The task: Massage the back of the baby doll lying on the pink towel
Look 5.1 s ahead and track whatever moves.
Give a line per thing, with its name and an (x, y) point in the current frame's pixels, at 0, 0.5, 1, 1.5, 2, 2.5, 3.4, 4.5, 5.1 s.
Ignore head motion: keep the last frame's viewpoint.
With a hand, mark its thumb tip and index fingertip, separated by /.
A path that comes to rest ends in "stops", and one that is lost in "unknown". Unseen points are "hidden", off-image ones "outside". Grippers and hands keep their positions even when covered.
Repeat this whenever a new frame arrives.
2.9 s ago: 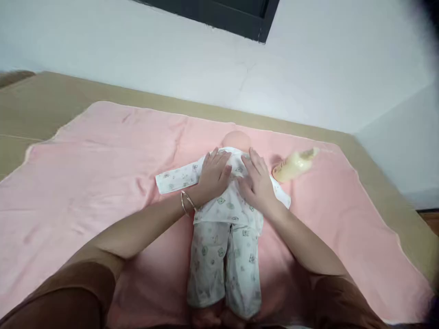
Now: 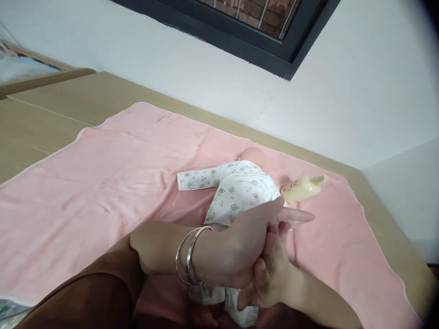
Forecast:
right hand: (228, 304)/(258, 268) (277, 242)/(276, 214) (248, 222)/(255, 197) (250, 189)/(241, 179) (248, 189)/(243, 175) (238, 197)/(237, 181) (247, 185)/(253, 172) (254, 183)/(256, 171) (254, 181)/(259, 172)

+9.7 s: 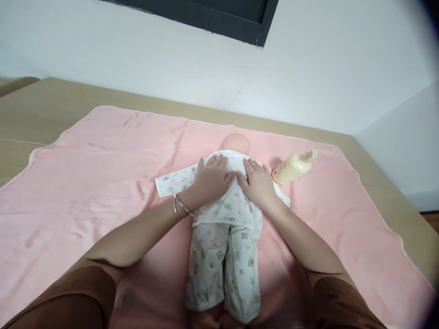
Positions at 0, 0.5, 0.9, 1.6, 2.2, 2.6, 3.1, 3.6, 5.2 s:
left hand: (232, 171)/(227, 158) (231, 169)/(229, 164) (234, 178)/(233, 174) (231, 168)/(229, 158) (229, 168)/(229, 158) (225, 166)/(230, 159) (227, 167)/(229, 159) (234, 170)/(234, 159) unknown
right hand: (239, 173)/(243, 160) (241, 173)/(241, 165) (239, 183)/(238, 172) (242, 170)/(243, 159) (242, 173)/(240, 159) (235, 178)/(234, 163) (232, 181)/(230, 166) (242, 173)/(241, 160) (229, 224)/(230, 182)

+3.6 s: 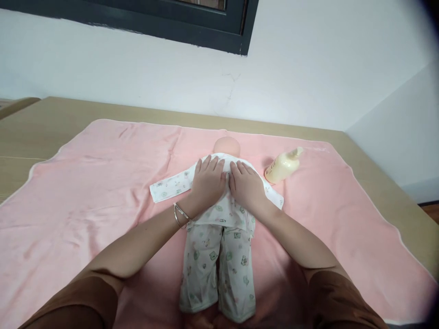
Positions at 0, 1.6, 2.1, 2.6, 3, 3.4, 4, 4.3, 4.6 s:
right hand: (232, 175)/(232, 162) (215, 224)/(211, 183) (213, 211)/(211, 169) (212, 272)/(189, 243) (200, 269)/(181, 246) (206, 252)/(186, 232) (207, 214)/(197, 187) (206, 220)/(190, 208) (216, 205)/(203, 181)

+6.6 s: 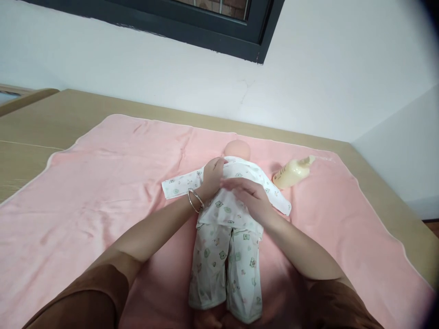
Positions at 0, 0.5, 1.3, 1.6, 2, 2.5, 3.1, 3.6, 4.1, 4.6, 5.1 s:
left hand: (221, 160)/(228, 166) (223, 162)/(228, 167) (235, 173)/(230, 169) (234, 185)/(235, 174) (235, 182)/(233, 175) (237, 184)/(235, 174) (235, 172)/(231, 166) (235, 172)/(230, 166) (235, 173)/(228, 171) (232, 175)/(231, 176) (238, 181)/(238, 182)
right hand: (234, 187)/(225, 179) (233, 181)/(225, 175) (241, 172)/(242, 168) (243, 182)/(241, 177) (240, 184)/(240, 173) (242, 182)/(240, 176) (241, 176)/(246, 173) (241, 176)/(244, 171) (242, 174)/(244, 174) (242, 177)/(243, 178) (243, 182)/(242, 184)

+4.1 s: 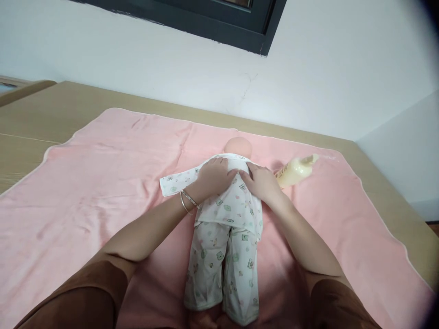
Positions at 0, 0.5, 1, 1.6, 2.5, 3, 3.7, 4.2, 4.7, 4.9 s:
left hand: (234, 170)/(228, 168) (232, 172)/(231, 173) (237, 179)/(238, 180) (235, 168)/(232, 164) (235, 169)/(232, 164) (237, 176)/(235, 168) (239, 173)/(235, 163) (236, 171)/(234, 163) (236, 159)/(249, 163) (240, 159)/(263, 173)
right hand: (242, 172)/(244, 172) (242, 175)/(243, 176) (243, 180)/(242, 182) (242, 169)/(244, 165) (242, 170)/(242, 166) (244, 175)/(242, 174) (243, 171)/(241, 166) (242, 170)/(242, 164) (253, 172)/(247, 170) (263, 170)/(258, 158)

